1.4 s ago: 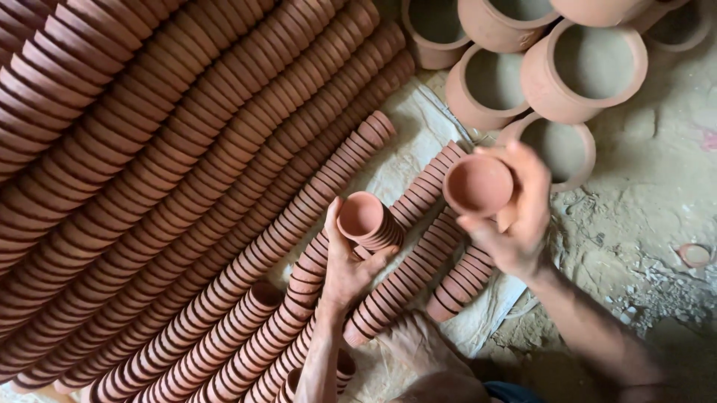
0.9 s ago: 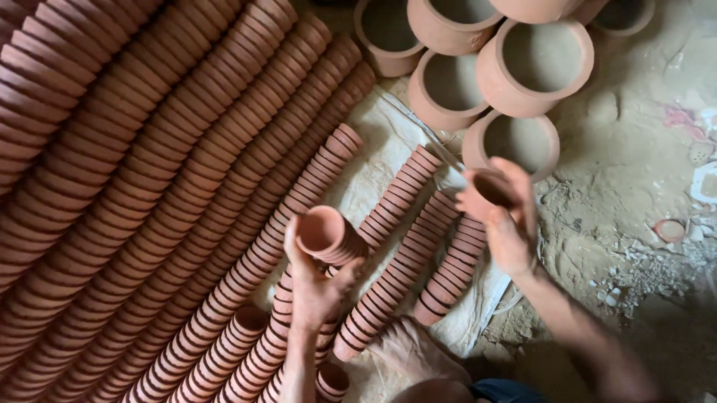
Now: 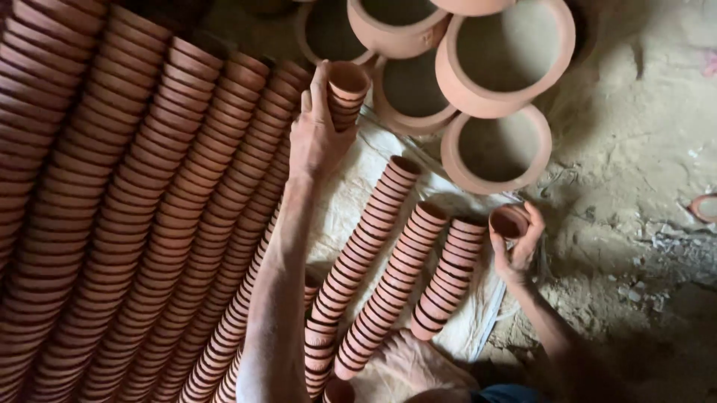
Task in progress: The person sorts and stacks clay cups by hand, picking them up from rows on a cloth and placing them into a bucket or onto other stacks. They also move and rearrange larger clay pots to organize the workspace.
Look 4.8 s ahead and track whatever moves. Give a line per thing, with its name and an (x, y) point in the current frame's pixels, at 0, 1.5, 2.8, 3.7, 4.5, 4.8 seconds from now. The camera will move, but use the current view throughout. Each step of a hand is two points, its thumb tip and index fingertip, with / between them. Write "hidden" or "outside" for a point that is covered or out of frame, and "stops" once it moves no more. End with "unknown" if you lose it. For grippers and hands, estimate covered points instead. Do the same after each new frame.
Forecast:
short stack of clay cups: (345, 95) (337, 127) stops
single clay cup: (509, 222) (496, 225) (265, 372) (214, 398) (214, 398) (216, 384)
left hand: (352, 124)/(318, 60) (341, 173)/(333, 135) (336, 337)/(305, 318) (287, 365)/(252, 358) (288, 356)/(256, 349) (275, 348)/(252, 337)
right hand: (494, 234)/(531, 206) (489, 229)/(525, 200) (311, 352)/(309, 282) (320, 137)/(369, 103) (297, 201)/(320, 196) (298, 217)/(321, 210)

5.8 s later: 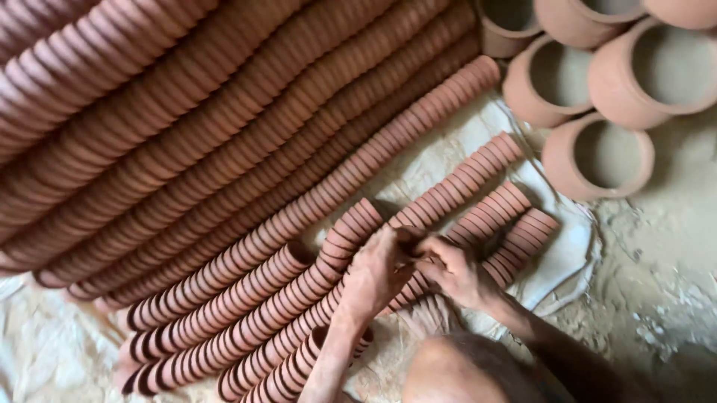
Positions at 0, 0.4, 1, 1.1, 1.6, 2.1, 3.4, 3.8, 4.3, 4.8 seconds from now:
single clay cup: (410, 243) (395, 196) (377, 202) (375, 199) (339, 220) stops
long stack of nested clay cups: (289, 371) (289, 371) (289, 371) (289, 371) (289, 371) (289, 371) (279, 384) (269, 392) (256, 387) (218, 384)
left hand: (412, 263)/(400, 237) (236, 307)/(244, 269) outside/(297, 359) outside/(284, 364) (211, 362)/(177, 345) outside/(161, 383) outside/(222, 400) outside outside outside
right hand: (417, 265)/(415, 254) (400, 206)/(404, 200) (382, 196)/(387, 194) (380, 195)/(385, 191) (327, 228)/(309, 198) (312, 260)/(298, 240) (308, 381)/(283, 374) (297, 398)/(271, 385) (262, 396)/(245, 368) outside/(195, 346)

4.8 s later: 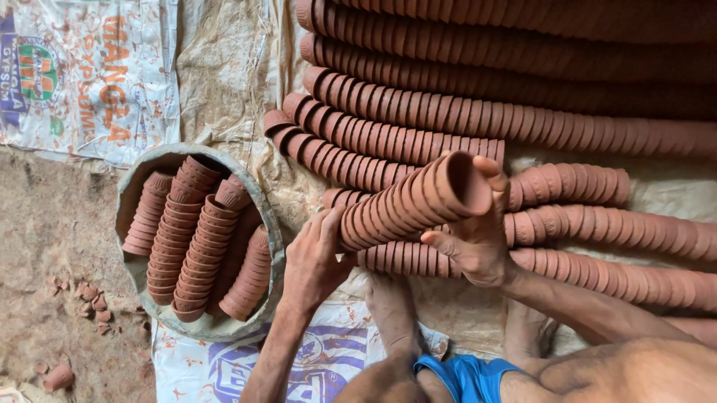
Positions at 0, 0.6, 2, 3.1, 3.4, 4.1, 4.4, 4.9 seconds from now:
long stack of nested clay cups: (407, 205) (541, 217) (410, 63) (407, 59) (384, 70) stops
stack of nested clay cups: (406, 257) (406, 257) (406, 257) (406, 257) (406, 257) (413, 259) (412, 255) (445, 236)
left hand: (349, 249)/(337, 202) (446, 267)/(457, 205) (340, 81)/(374, 35) (343, 80)/(379, 40) (375, 240)/(381, 204) (357, 254)/(377, 229) (362, 257)/(376, 227) (402, 234)/(419, 199)
right hand: (427, 238)/(468, 162) (588, 222)/(628, 169) (465, 69)/(461, 64) (480, 108)/(492, 92) (472, 204)/(473, 162) (450, 270)/(435, 240) (449, 283)/(433, 243) (525, 260)/(527, 210)

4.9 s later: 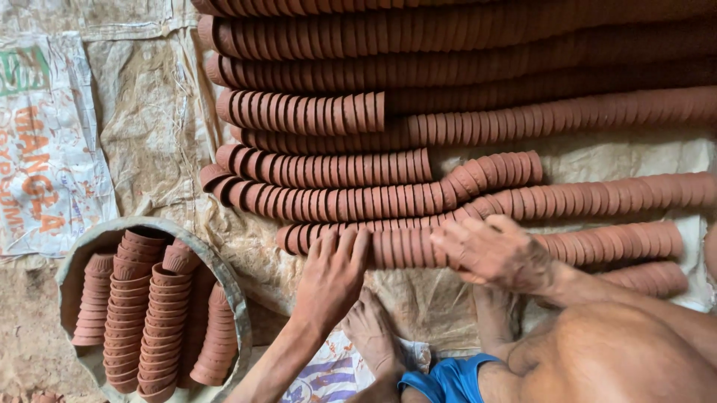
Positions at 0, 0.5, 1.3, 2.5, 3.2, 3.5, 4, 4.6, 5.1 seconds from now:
long stack of nested clay cups: (303, 114) (303, 114) (303, 114) (303, 114) (317, 121) (325, 109) (304, 112) (291, 117) (293, 118)
stack of nested clay cups: (403, 247) (500, 135) (454, 112) (452, 118) (457, 108) (482, 100) (459, 97) (455, 107) (457, 108)
left hand: (351, 262)/(360, 226) (443, 138)/(459, 101) (394, 122)/(419, 83) (391, 126)/(404, 89) (257, 105)/(220, 71) (233, 85)/(221, 87) (226, 96)/(202, 96) (354, 122)/(365, 83) (356, 118)/(350, 77)
right hand: (468, 259)/(454, 215) (539, 161)/(545, 119) (488, 138)/(495, 93) (492, 140)/(497, 96) (484, 134)/(485, 93) (382, 143)/(366, 95) (378, 122)/(372, 81) (393, 134)/(387, 88) (392, 137)/(382, 85)

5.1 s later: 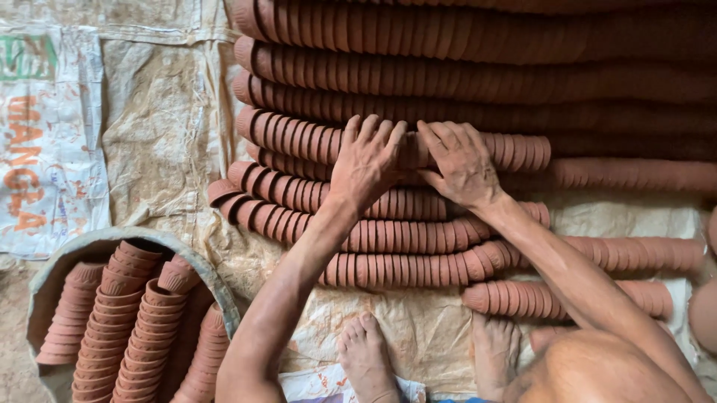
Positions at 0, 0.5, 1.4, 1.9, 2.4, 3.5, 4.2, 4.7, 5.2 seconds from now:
long stack of nested clay cups: (319, 143) (334, 142) (302, 127) stops
stack of nested clay cups: (479, 150) (484, 146) (457, 143) stops
stack of nested clay cups: (641, 253) (641, 253) (641, 253) (641, 253) (641, 253) (677, 248) (679, 238) (666, 233) (660, 236)
left hand: (389, 153)/(390, 115) (261, 121)/(248, 112) (427, 304)/(442, 271) unknown
right hand: (422, 175)/(422, 126) (391, 173)/(373, 140) (658, 325)/(688, 309) (680, 347)/(712, 335) (702, 310)/outside (709, 257)/(712, 252) outside (689, 217)/outside (690, 228)/outside

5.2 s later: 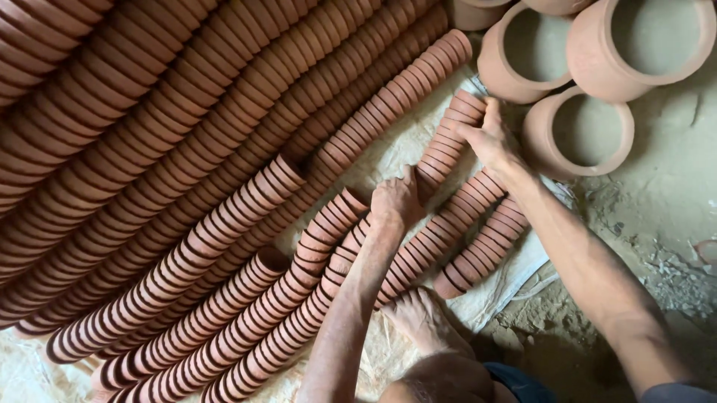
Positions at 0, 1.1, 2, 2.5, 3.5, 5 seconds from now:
stack of nested clay cups: (444, 146) (467, 149) (395, 96) (361, 107) stops
left hand: (428, 208)/(402, 164) (444, 195)/(423, 144) (327, 152)/(330, 107) (305, 164)/(299, 121) (317, 146)/(313, 111) (429, 264)/(423, 219)
right hand: (451, 125)/(476, 96) (455, 160)/(514, 124) (405, 82)/(466, 85) (373, 92)/(421, 84) (402, 74)/(405, 67) (502, 180)/(505, 153)

